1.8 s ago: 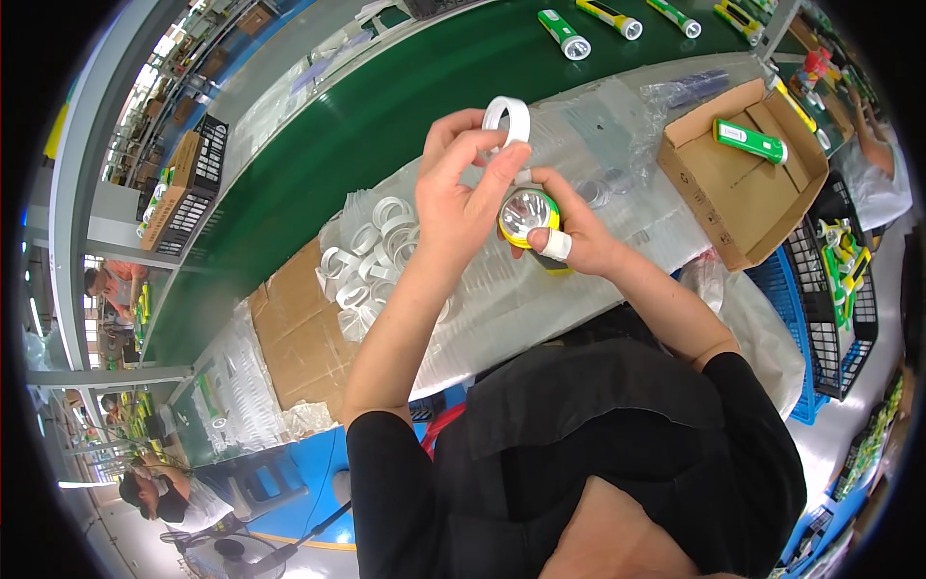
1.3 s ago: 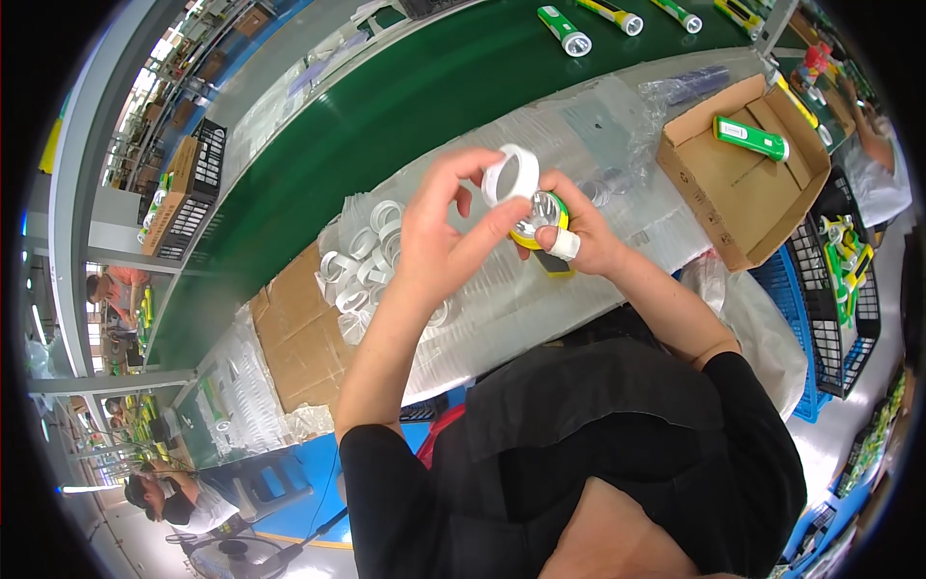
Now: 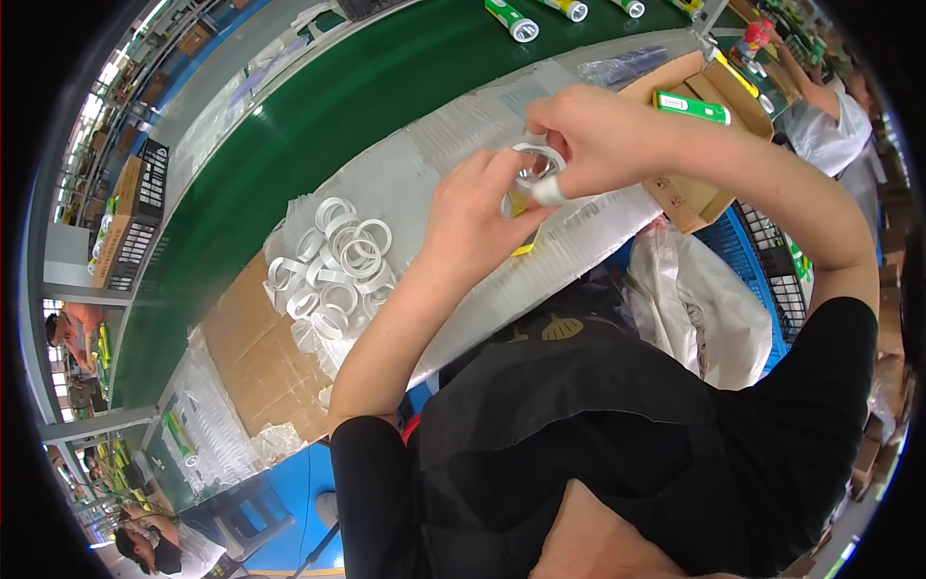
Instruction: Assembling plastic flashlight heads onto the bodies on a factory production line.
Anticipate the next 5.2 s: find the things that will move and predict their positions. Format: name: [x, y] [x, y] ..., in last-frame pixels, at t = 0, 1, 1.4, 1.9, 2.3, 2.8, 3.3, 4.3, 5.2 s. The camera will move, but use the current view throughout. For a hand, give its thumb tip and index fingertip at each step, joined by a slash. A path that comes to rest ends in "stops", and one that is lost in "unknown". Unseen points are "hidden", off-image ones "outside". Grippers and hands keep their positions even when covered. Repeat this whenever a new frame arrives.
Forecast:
green and yellow flashlight: [524, 217] [522, 215] [521, 229] [526, 228] [530, 215] [548, 190] [595, 203] [529, 178] [527, 216]
white plastic ring: [537, 168] [518, 169] [495, 198] [505, 207] [518, 189] [451, 202] [456, 202] [467, 201] [507, 185]
left hand: [545, 202]/[533, 165] [532, 195]/[523, 158] [524, 220]/[509, 172] [565, 210]/[532, 146] [571, 203]/[533, 136] [437, 176]/[472, 160] [440, 232]/[460, 220] [533, 199]/[475, 142] [562, 210]/[542, 172]
right hand: [552, 183]/[560, 147] [528, 187]/[531, 138] [489, 263]/[491, 207] [486, 251]/[479, 212] [488, 244]/[484, 201] [575, 203]/[570, 162] [560, 193]/[588, 165] [568, 150]/[542, 163] [511, 243]/[518, 211]

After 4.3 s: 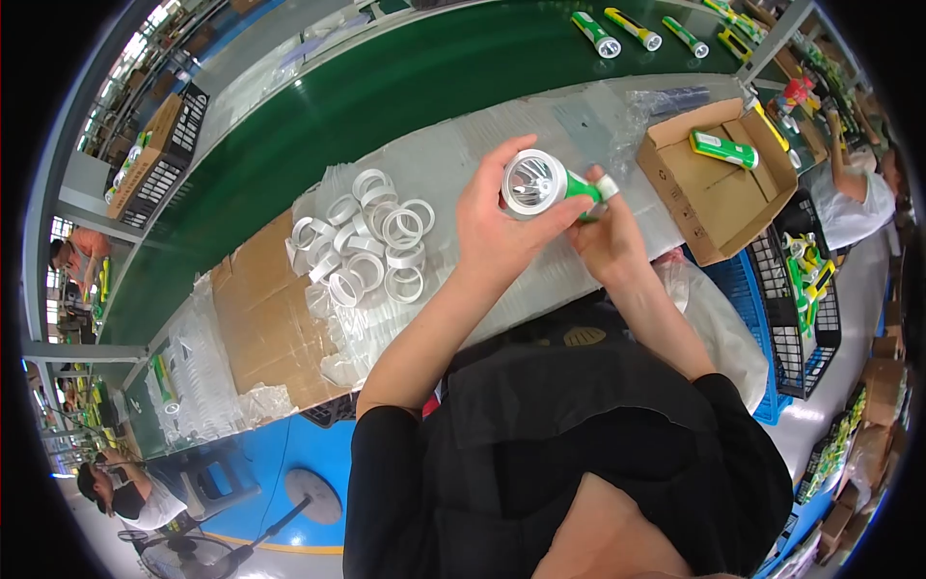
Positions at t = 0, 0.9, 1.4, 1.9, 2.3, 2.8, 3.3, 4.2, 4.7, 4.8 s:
green and yellow flashlight: [564, 188] [558, 223] [557, 238] [498, 172] [447, 52] [494, 10] [494, 10] hidden hidden hidden
white plastic ring: [532, 182] [576, 172] [567, 182] [590, 80] [531, 29] [581, 2] hidden hidden hidden hidden
green and yellow flashlight: [723, 151] [723, 151] [723, 151] [723, 151] [714, 152] [734, 128] [584, 264] [568, 238] [604, 230] [635, 252]
white plastic ring: [754, 159] [754, 159] [754, 159] [754, 159] [746, 159] [761, 93] [546, 212] [533, 228] [528, 234] [527, 232]
left hand: [574, 203]/[531, 140] [600, 218]/[587, 179] [585, 221]/[567, 182] [540, 129]/[524, 94] [532, 93]/[530, 68] [604, 154]/[601, 123] [577, 227]/[591, 189] [524, 190]/[537, 226] [506, 186]/[548, 215] [505, 186]/[551, 216]
right hand: [608, 167]/[581, 176] [541, 245]/[553, 215] [541, 275]/[541, 246] [585, 218]/[597, 178] [727, 149]/[718, 171] [749, 109]/[733, 104] [577, 303]/[553, 295] [613, 257]/[583, 218] [625, 264]/[620, 207] [652, 286]/[652, 233]

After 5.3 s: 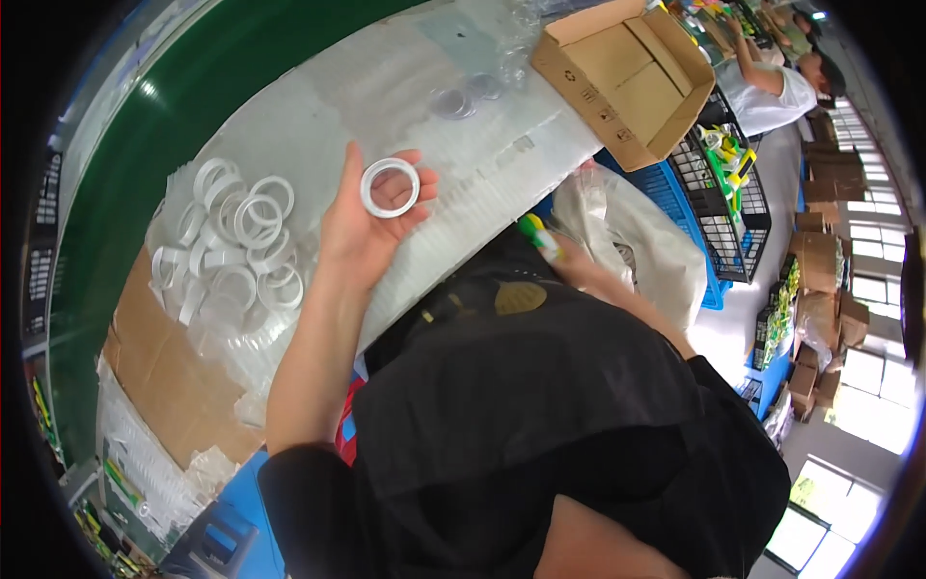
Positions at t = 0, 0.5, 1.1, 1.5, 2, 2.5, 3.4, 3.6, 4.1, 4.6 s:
green and yellow flashlight: [541, 239] [535, 243] [562, 243] [634, 268] [514, 229] [519, 218] [551, 172] [545, 168] [540, 162] [475, 193]
white plastic ring: [389, 188] [389, 185] [372, 202] [360, 184] [353, 172] stops
clear plastic lens: hidden hidden hidden hidden hidden hidden [434, 109] [423, 104] [449, 91] hidden
left hand: [351, 143]/[416, 154] [344, 146]/[413, 153] [330, 165]/[394, 168] [332, 147]/[355, 155] [428, 143]/[471, 152] [469, 159]/[472, 142] [444, 124]/[429, 83] [440, 121]/[423, 82] [460, 115]/[446, 72] [434, 152]/[453, 114]
right hand: [554, 255]/[557, 237] [540, 259]/[540, 240] [565, 252]/[557, 247] [621, 295]/[598, 265] [500, 268]/[491, 193] [488, 215]/[444, 164] [560, 112]/[506, 105] [546, 113]/[497, 107] [547, 112]/[484, 108] [438, 145]/[410, 146]

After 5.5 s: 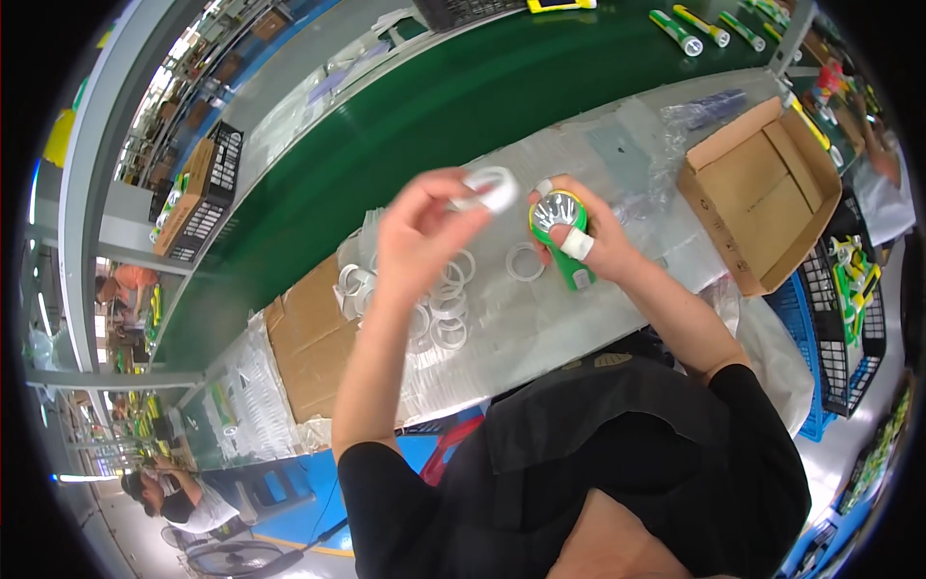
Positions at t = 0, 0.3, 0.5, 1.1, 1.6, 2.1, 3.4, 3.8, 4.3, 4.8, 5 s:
green and yellow flashlight: [566, 240] [570, 245] [576, 248] [596, 253] [596, 256] [596, 257] [589, 247] [604, 333] [556, 42] [531, 12] [531, 12]
white plastic ring: [485, 191] [538, 208] [548, 212] [612, 206] [612, 199] [615, 207] [592, 188] [570, 299] [527, 49] [510, 19] [510, 19]
green and yellow flashlight: [810, 124] [810, 124] [810, 124] [810, 124] [810, 124] [810, 124] [810, 124] [810, 124] [806, 118] [795, 110] [813, 78]
white plastic ring: hidden hidden hidden hidden hidden hidden [800, 103] [800, 103] [788, 101] [782, 99] [809, 62]
left hand: [480, 212]/[470, 177] [551, 248]/[542, 211] [559, 254]/[552, 212] [620, 246]/[610, 210] [624, 240]/[619, 206] [623, 243]/[614, 208] [598, 234]/[582, 204] [639, 306]/[625, 266] [566, 39]/[554, 26] [557, 108]/[555, 98] [578, 98]/[575, 89]
right hand: [545, 231]/[534, 198] [546, 239]/[532, 196] [562, 224]/[551, 179] [648, 225]/[623, 204] [633, 214]/[646, 180] [617, 236]/[636, 185] [578, 232]/[594, 156] [600, 373]/[583, 346] [815, 133]/[821, 120] [808, 134]/[809, 114] [803, 94]/[810, 87]

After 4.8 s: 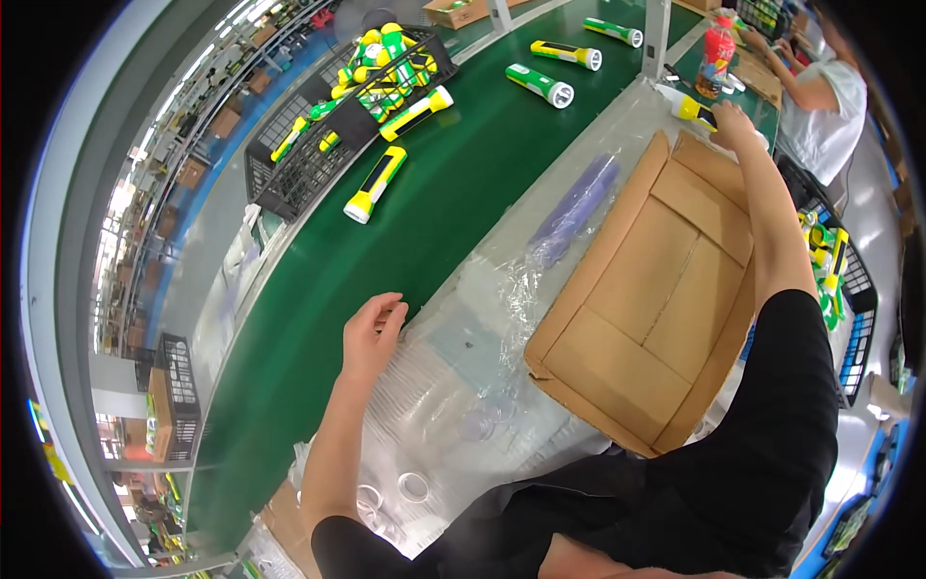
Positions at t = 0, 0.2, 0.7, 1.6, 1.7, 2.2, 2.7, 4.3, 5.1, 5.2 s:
green and yellow flashlight: [694, 110] [704, 67] [493, 517] [446, 506] [450, 502] [447, 483] [457, 434] [463, 460] [441, 472] [441, 471]
white plastic ring: [676, 104] [691, 45] [449, 495] [405, 504] [410, 499] [417, 494] [317, 532] hidden hidden hidden
white plastic ring: hidden hidden hidden hidden hidden hidden hidden [308, 559] [321, 465] [321, 464]
left hand: [402, 307]/[398, 294] [406, 310]/[402, 294] [466, 551]/[459, 451] [410, 541]/[374, 472] [422, 537]/[390, 467] [442, 523]/[385, 467] [344, 543]/[279, 530] [200, 465]/[174, 438] [345, 454]/[324, 437] [342, 454]/[323, 438]
right hand: [719, 134]/[713, 106] [697, 100]/[703, 82] [493, 543]/[479, 522] [444, 523]/[436, 500] [447, 520]/[440, 502] [440, 502]/[429, 478] [450, 469]/[444, 450] [441, 497]/[427, 424] [427, 501]/[421, 425] [426, 499]/[420, 424]

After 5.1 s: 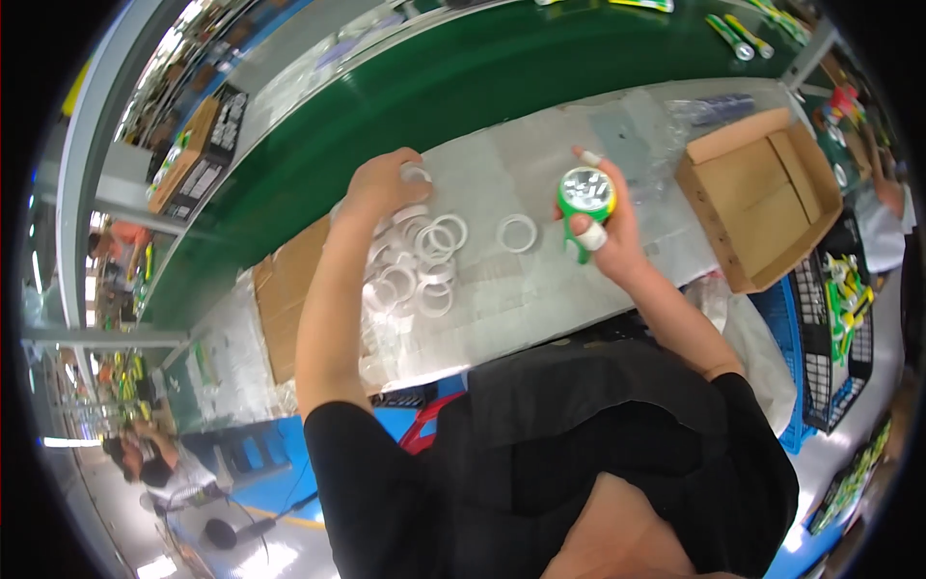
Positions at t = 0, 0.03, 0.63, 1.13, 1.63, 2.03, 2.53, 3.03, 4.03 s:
green and yellow flashlight: [584, 207] [583, 207] [594, 213] [604, 221] [607, 229] [608, 221] [564, 232] [618, 51] [616, 9]
white plastic ring: [415, 178] [420, 172] [590, 182] [618, 195] [629, 204] [628, 190] [564, 175] [598, 37] [595, 1]
left hand: [436, 188]/[416, 168] [436, 184]/[419, 165] [583, 229]/[587, 191] [605, 242]/[609, 194] [629, 233]/[624, 198] [632, 218]/[625, 181] [581, 167]/[561, 165] [534, 36]/outside outside
right hand: [578, 215]/[596, 149] [575, 215]/[595, 148] [571, 231]/[584, 160] [628, 218]/[624, 169] [659, 205]/[636, 182] [628, 204]/[644, 160] [538, 258]/[538, 236] [639, 65]/[627, 39] [610, 40]/[592, 28]

